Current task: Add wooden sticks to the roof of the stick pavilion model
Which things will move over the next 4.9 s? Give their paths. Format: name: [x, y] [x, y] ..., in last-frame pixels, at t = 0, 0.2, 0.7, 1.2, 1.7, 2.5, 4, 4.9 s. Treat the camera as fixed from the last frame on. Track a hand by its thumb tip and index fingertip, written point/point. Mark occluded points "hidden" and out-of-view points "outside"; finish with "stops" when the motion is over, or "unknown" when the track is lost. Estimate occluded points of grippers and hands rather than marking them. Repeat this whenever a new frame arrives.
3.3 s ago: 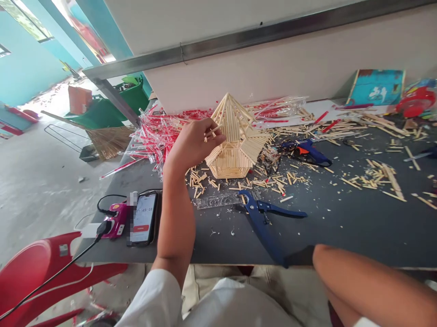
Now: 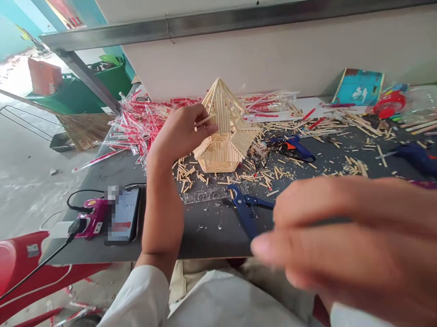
blue hot glue gun with orange trigger: [293, 147] [293, 147] [289, 143] [307, 131] [305, 67] [302, 140] [307, 168] [307, 168]
long wooden stick: [206, 120] [195, 123] [186, 110] [183, 106] [183, 106] [211, 171] [232, 152] [232, 149]
left hand: [212, 131]/[203, 132] [207, 133]/[201, 134] [185, 119]/[195, 129] [182, 118]/[191, 122] [182, 117]/[190, 124] [228, 147]/[221, 149] [237, 139]/[242, 147] [236, 139]/[238, 145]
right hand: [306, 269]/[282, 254] [321, 145]/[318, 155] [280, 149]/[297, 142] [298, 141]/[311, 134] [281, 93]/[296, 74] [285, 137]/[303, 136] [230, 120]/[236, 123] [230, 123]/[230, 124]

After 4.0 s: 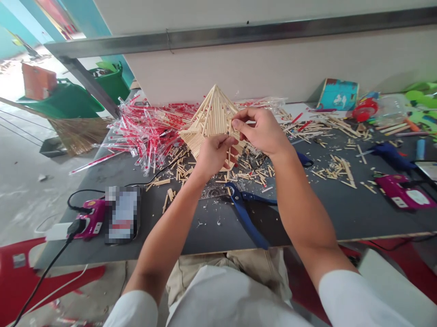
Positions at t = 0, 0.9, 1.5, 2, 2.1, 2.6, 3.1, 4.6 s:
long wooden stick: [229, 150] [229, 148] [229, 145] [229, 145] [229, 145] [229, 146] [229, 146] [239, 177]
left hand: [234, 138]/[239, 145] [233, 138]/[235, 143] [232, 136]/[236, 140] [233, 134]/[235, 138] [233, 134]/[235, 138] [230, 134]/[235, 137] [230, 133]/[235, 136] [236, 180]/[242, 181]
right hand: [228, 121]/[233, 124] [227, 123]/[228, 125] [225, 124]/[228, 125] [223, 124]/[227, 125] [222, 123]/[227, 125] [226, 124]/[228, 126] [223, 121]/[227, 126] [246, 171]/[238, 172]

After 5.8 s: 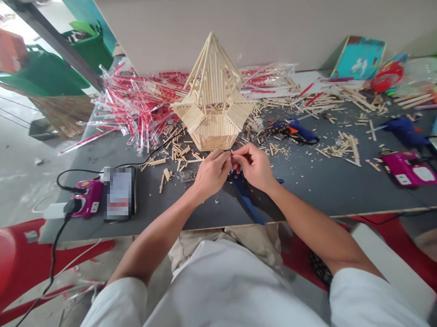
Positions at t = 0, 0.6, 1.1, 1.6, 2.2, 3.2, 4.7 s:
blue-handled cutters: [244, 191] [244, 191] [241, 187] [254, 176] [237, 173] [233, 171] [239, 179]
long wooden stick: [231, 158] [231, 155] [227, 154] [229, 153] [225, 154] [223, 154] hidden
left hand: [231, 158]/[232, 167] [224, 159]/[230, 153] [223, 158]/[229, 153] [221, 157]/[226, 153] [222, 159]/[225, 157] [221, 159]/[223, 157] [216, 153]/[219, 150]
right hand: [233, 156]/[236, 157] [239, 151]/[237, 150] [244, 204]/[256, 172] [261, 185]/[255, 186] [241, 187]/[237, 185] [239, 183]/[232, 185] [237, 193]/[250, 186]

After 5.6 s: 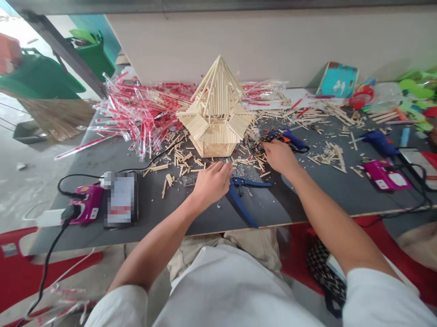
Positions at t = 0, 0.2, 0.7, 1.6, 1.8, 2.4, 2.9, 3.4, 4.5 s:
blue hot glue gun with orange trigger: [288, 139] [288, 139] [288, 139] [288, 139] [288, 139] [289, 122] [320, 35] [280, 66] [279, 64]
long wooden stick: hidden hidden hidden [233, 122] [212, 112] [184, 103] [181, 101] [179, 103] [183, 104]
short cut piece of wooden stick: hidden hidden [269, 147] [245, 106] [227, 98] [200, 91] [198, 89] [197, 91] [200, 92]
left hand: [232, 170]/[231, 170] [232, 171]/[231, 171] [239, 172]/[236, 165] [240, 118]/[246, 103] [223, 111]/[225, 94] [197, 105]/[198, 82] [195, 102]/[195, 84] [194, 109]/[195, 82] [199, 109]/[200, 85]
right hand: [266, 147]/[261, 146] [263, 149]/[262, 150] [268, 147]/[269, 148] [244, 105]/[245, 116] [263, 125]/[270, 126] [288, 132]/[297, 133] [301, 64]/[313, 59] [275, 82]/[280, 67] [275, 81]/[278, 66]

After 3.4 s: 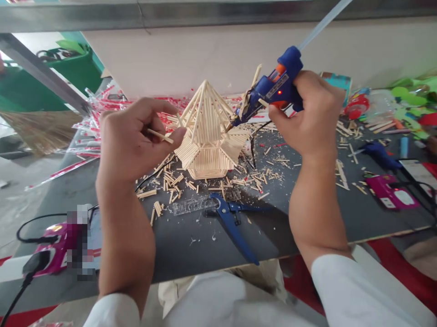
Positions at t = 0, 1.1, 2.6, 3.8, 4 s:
blue hot glue gun with orange trigger: [274, 89] [273, 89] [264, 98] [264, 97] [266, 95]
long wooden stick: [160, 135] [164, 138] [167, 138] [168, 138] [168, 144]
short cut piece of wooden stick: [181, 121] [184, 122] [186, 124] stops
left hand: [179, 138]/[177, 113] [184, 140]/[183, 115] [184, 138]/[185, 118] stops
right hand: [270, 107]/[275, 89] [270, 107]/[273, 90] [267, 112]/[266, 97] stops

